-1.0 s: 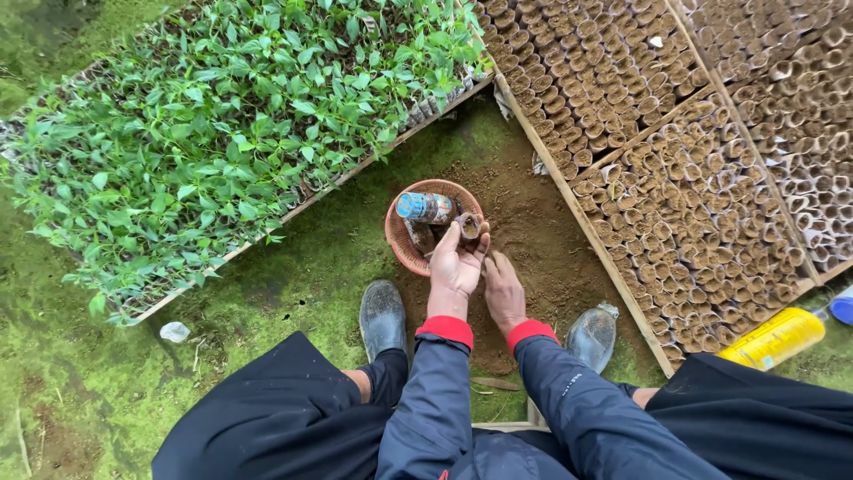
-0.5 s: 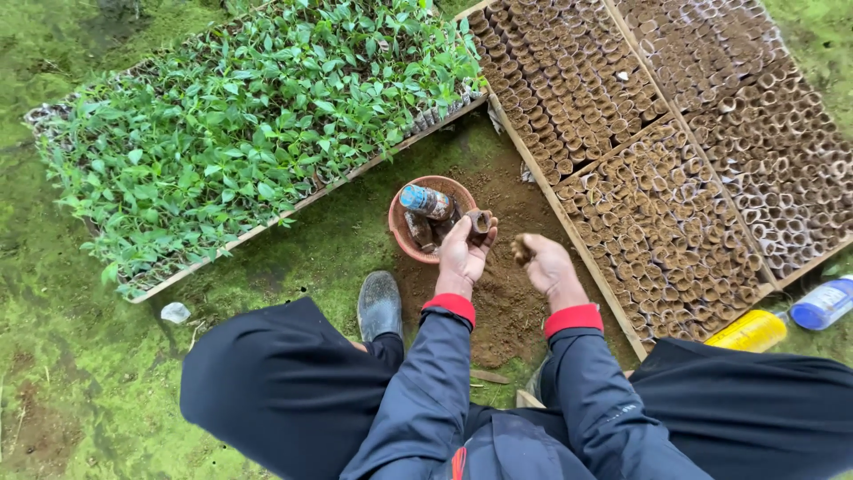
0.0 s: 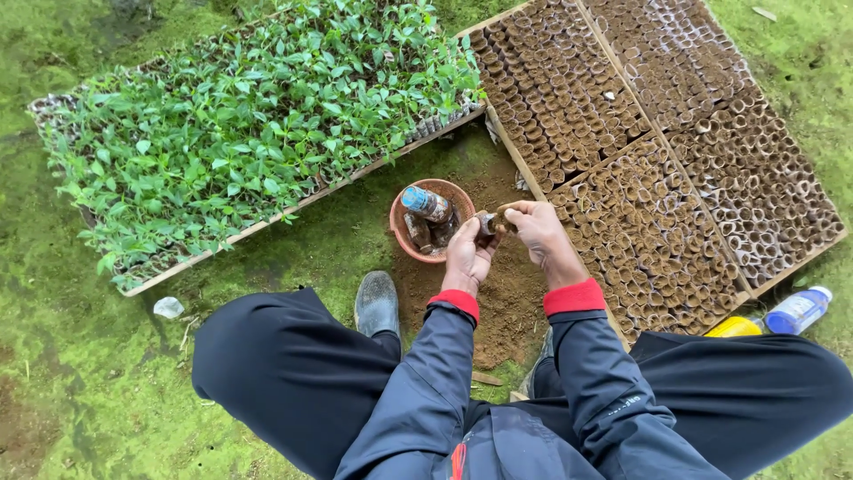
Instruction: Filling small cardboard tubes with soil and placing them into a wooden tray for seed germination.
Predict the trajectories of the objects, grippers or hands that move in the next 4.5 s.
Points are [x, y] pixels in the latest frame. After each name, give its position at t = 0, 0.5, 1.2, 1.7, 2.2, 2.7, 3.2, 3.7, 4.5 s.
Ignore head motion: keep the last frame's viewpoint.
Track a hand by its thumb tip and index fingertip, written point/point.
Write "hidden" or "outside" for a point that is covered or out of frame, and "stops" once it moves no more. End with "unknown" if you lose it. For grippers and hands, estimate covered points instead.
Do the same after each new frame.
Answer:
small brown cardboard tube: [486, 224] [489, 226] [486, 226] [470, 219] [466, 214] [468, 216] [484, 214] [492, 218] [498, 217]
left hand: [474, 216]/[479, 212] [476, 219]/[481, 216] [470, 215]/[484, 216] [452, 207]/[467, 207] [450, 202]/[463, 201] [453, 205]/[466, 204] [467, 202]/[479, 201] [476, 207]/[485, 205] [479, 208]/[494, 208]
right hand: [507, 211]/[501, 206] [510, 218]/[500, 210] [487, 218]/[494, 210] [505, 224]/[514, 223] [473, 261]/[496, 250] [472, 263]/[472, 246] [517, 208]/[515, 205] [507, 211]/[499, 201] [499, 206]/[503, 201]

